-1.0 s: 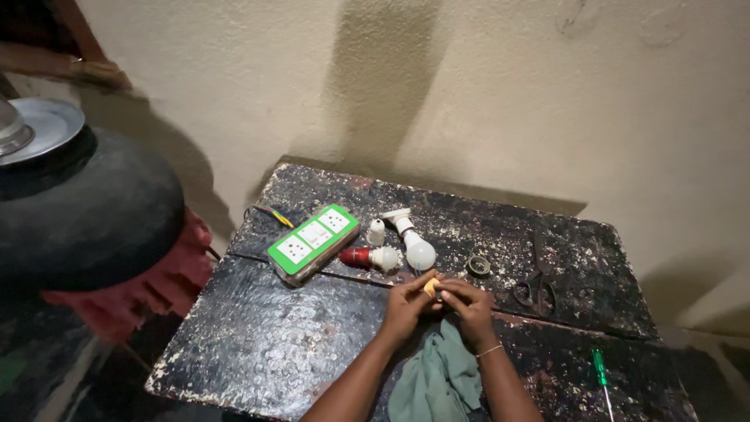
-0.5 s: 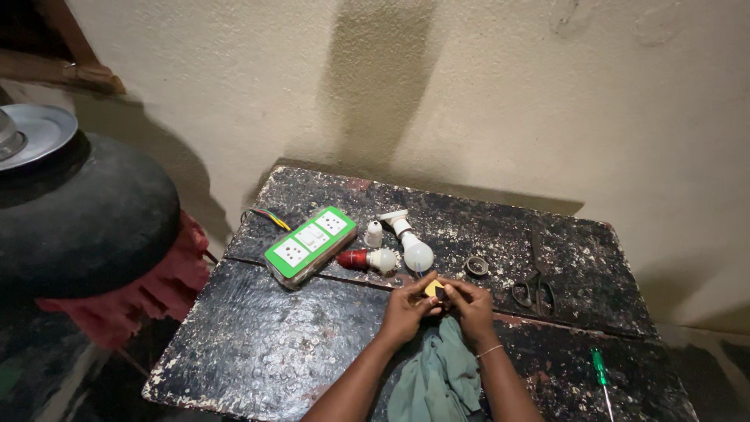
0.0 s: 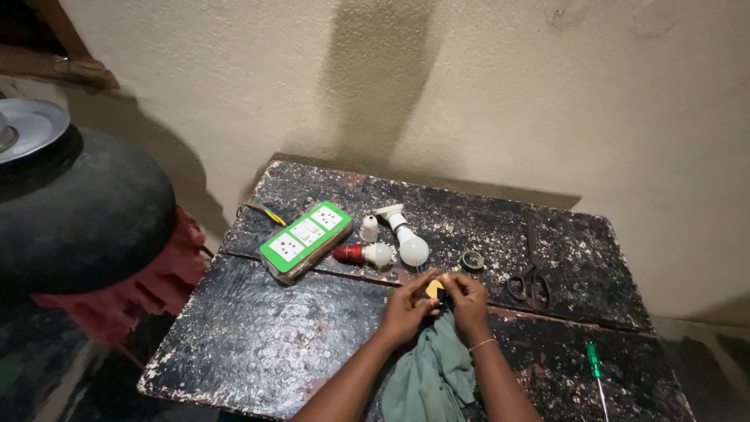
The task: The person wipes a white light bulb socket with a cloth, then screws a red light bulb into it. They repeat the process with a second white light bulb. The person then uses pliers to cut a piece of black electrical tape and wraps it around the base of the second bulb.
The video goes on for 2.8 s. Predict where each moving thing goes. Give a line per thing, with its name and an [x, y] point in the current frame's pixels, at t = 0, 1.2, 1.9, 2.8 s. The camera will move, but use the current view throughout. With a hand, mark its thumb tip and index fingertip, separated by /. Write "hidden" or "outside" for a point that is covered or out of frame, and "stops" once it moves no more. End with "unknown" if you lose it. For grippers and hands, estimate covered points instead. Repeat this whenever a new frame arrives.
left hand: [434, 302]/[434, 269] [423, 288]/[425, 278] [423, 290]/[421, 286] [425, 289]/[424, 284]
right hand: [444, 278]/[438, 281] [440, 284]/[441, 264] [437, 289]/[440, 271] [438, 288]/[440, 270]

